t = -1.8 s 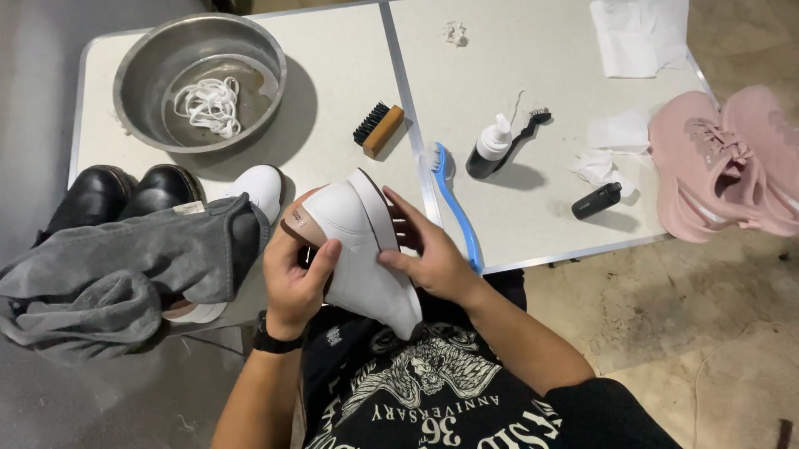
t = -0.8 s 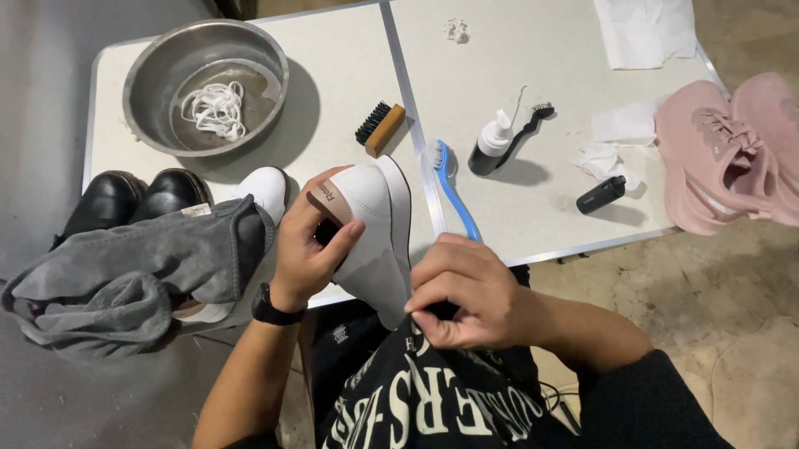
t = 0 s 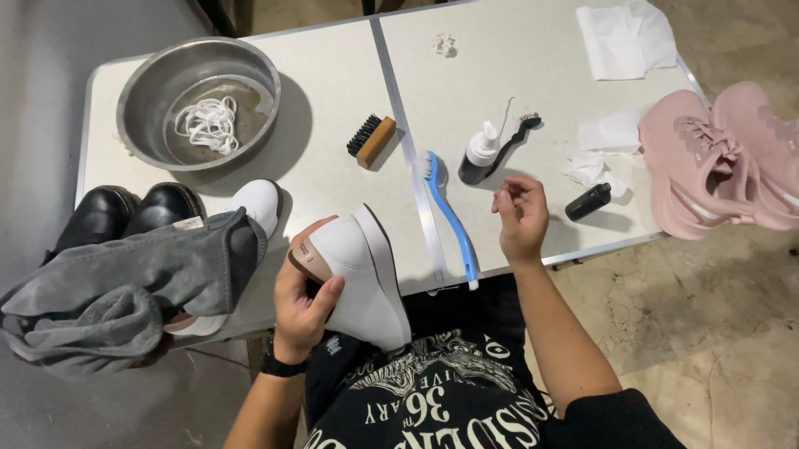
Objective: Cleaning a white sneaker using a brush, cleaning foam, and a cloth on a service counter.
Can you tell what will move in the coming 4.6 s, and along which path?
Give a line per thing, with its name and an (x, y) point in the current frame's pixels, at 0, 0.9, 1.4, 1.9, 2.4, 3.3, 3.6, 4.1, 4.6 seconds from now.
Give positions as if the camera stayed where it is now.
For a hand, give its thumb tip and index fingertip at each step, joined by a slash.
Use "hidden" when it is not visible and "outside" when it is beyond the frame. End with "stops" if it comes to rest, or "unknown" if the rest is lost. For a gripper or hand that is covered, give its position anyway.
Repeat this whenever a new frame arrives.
white Reebok sneaker: (360, 272) (381, 263) (385, 266) (390, 268) (387, 276) (389, 270) stops
foam cleaner pump bottle: (479, 155) (478, 157) (480, 160) (444, 213) (421, 239) (449, 206) (434, 234) (426, 239) (437, 225)
left hand: (338, 277)/(335, 238) (361, 257)/(358, 223) (366, 249)/(365, 227) (380, 269)/(375, 235) (385, 281)/(380, 246) (386, 278)/(376, 240) (390, 281)/(376, 236) (398, 281)/(384, 252) (391, 285)/(373, 239)
right hand: (504, 191)/(509, 181) (464, 158)/(486, 120) (463, 165)/(501, 128) (428, 250)/(435, 175) (424, 260)/(397, 218) (469, 227)/(445, 151) (442, 258)/(409, 215) (435, 265)/(397, 224) (439, 249)/(409, 204)

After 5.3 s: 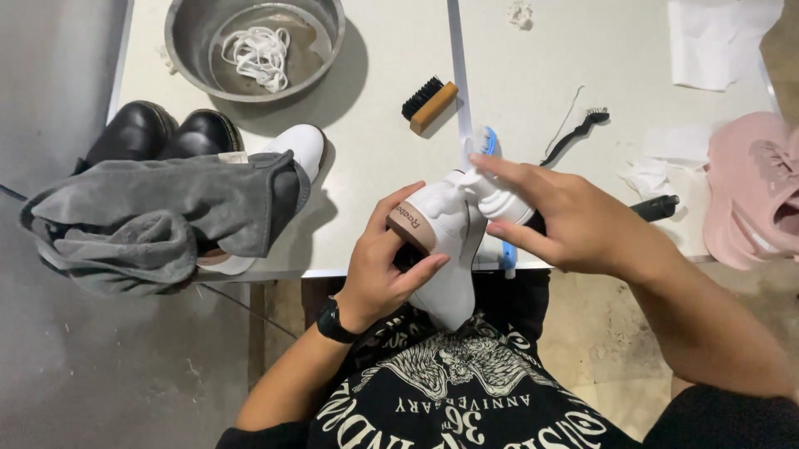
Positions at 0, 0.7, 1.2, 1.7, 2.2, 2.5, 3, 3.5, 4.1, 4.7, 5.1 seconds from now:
white Reebok sneaker: (443, 243) (405, 245) (378, 233) (430, 249) (409, 239) (406, 240) (428, 221) (418, 216) (428, 219) stops
foam cleaner pump bottle: (504, 200) (573, 182) stops
blue long-handled brush: (494, 168) (494, 168) (494, 168) (530, 199) (484, 246) (625, 281) (583, 253) (584, 251) (498, 256) (478, 274) (459, 281)
left hand: (444, 257)/(433, 210) (412, 273)/(386, 214) (385, 264)/(349, 204) (433, 283)/(407, 211) (436, 298)/(396, 251) (424, 287)/(392, 261) (441, 271)/(409, 251) (433, 274)/(403, 236) (443, 269)/(410, 248) (445, 268)/(417, 246) (447, 271)/(414, 256)
right hand: (494, 232)/(473, 160) (553, 186)/(630, 138) (503, 227)/(529, 190) (510, 219)/(517, 222) (571, 283)/(560, 253) (687, 290)/(660, 250) (661, 241)/(681, 195) (612, 248)/(583, 223) (578, 245)/(561, 222) (572, 270)/(549, 239) (565, 275)/(541, 249)

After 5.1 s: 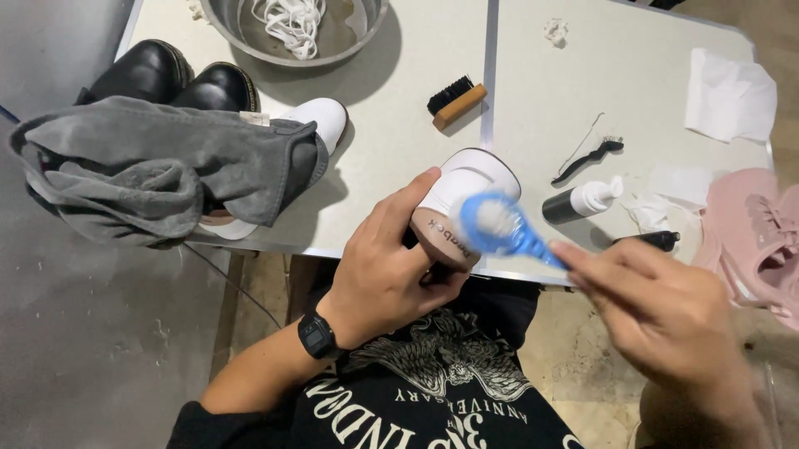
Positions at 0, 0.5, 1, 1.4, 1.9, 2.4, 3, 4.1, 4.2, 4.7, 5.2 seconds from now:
white Reebok sneaker: (459, 207) (452, 196) (436, 192) (447, 193) (428, 184) (426, 193) (433, 211) (444, 186) (444, 183) (446, 188) (440, 183)
blue long-handled brush: (549, 257) (540, 246) (518, 231) (557, 211) (510, 215) (474, 232) (472, 253) (541, 236) (537, 246) (552, 224) (513, 252)
left hand: (466, 263)/(437, 243) (456, 257)/(441, 211) (445, 249)/(430, 202) (455, 247)/(444, 206) (451, 249)/(426, 184) (410, 216)/(416, 190) (405, 225)/(409, 209) (452, 234)/(428, 208) (457, 233)/(431, 203) (451, 236)/(429, 213) (451, 233)/(420, 215)
right hand: (579, 285)/(563, 256) (571, 272)/(554, 245) (535, 251)/(528, 224) (589, 231)/(569, 199) (523, 228)/(518, 206) (478, 243)/(474, 225) (473, 258)/(470, 241) (569, 253)/(547, 233) (562, 266)/(546, 245) (573, 243)/(560, 212) (530, 269)/(522, 243)

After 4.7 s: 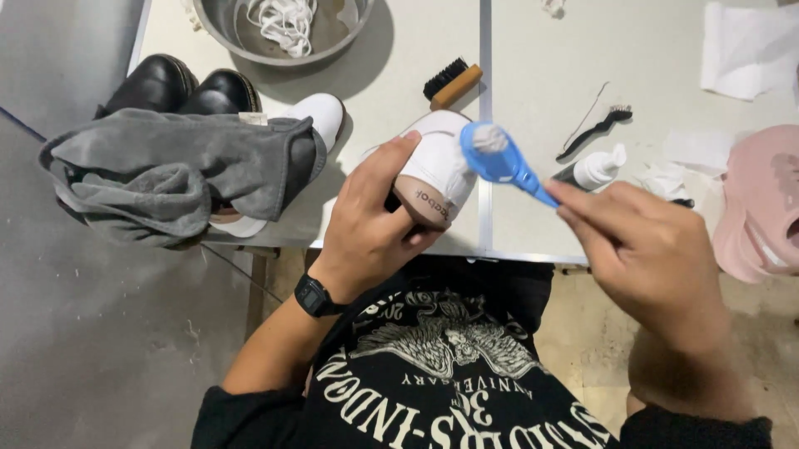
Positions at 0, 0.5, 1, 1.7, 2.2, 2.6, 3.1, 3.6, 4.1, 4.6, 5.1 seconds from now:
white Reebok sneaker: (434, 168) (426, 163) (430, 178) (407, 165) (401, 176) (397, 196) (396, 209) (400, 207) (394, 206) (382, 174) (403, 175)
blue long-handled brush: (543, 195) (505, 226) (492, 227) (467, 228) (459, 224) (527, 120) outside (345, 16) outside (511, 174) (561, 201)
left hand: (443, 216)/(419, 194) (441, 212)/(410, 197) (435, 229)/(425, 172) (378, 190)/(394, 150) (356, 179)/(381, 164) (332, 159)/(365, 139) (337, 162)/(369, 162) (343, 163)/(372, 181) (336, 162)/(372, 166) (349, 181)/(376, 163) (388, 225)/(404, 183)
right hand: (566, 212)/(549, 181) (525, 241)/(512, 216) (507, 241)/(500, 216) (477, 238)/(469, 222) (471, 237)/(461, 219) (538, 161)/(535, 112) outside (331, 12)/(332, 14) outside (549, 185)/(525, 174) (602, 213)/(574, 203)

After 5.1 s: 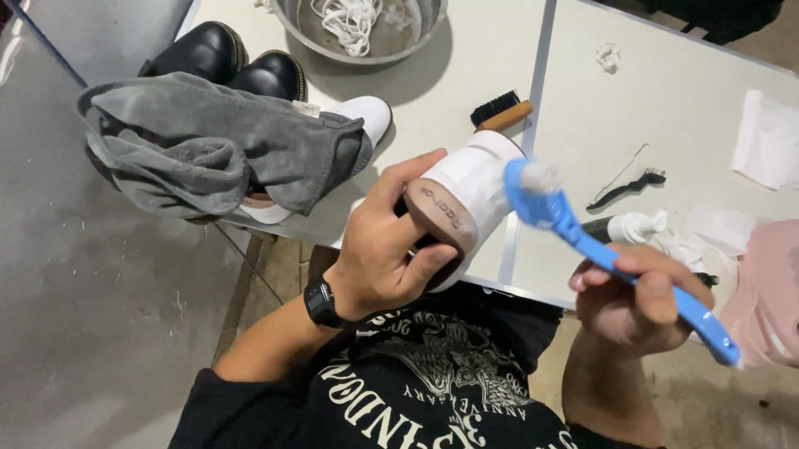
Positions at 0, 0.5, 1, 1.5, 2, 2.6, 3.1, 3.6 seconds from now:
white Reebok sneaker: (462, 202) (469, 200) (480, 206) (473, 193) (481, 206) (484, 219) (467, 199) (471, 206)
blue long-handled brush: (605, 256) (620, 253) (614, 264) (597, 291) (571, 286) (594, 255) (585, 269) (585, 271)
left hand: (443, 253)/(455, 208) (463, 258)/(455, 193) (473, 265)/(452, 208) (465, 264)/(438, 207) (441, 223)/(460, 175) (443, 189)/(455, 145) (427, 178)/(436, 143) (433, 235)/(440, 215)
right hand: (647, 277)/(619, 261) (666, 273)/(633, 259) (648, 277)/(615, 259) (644, 313)/(606, 300) (604, 311)/(572, 294) (632, 282)/(606, 268) (618, 295)/(593, 280) (629, 311)/(611, 301)

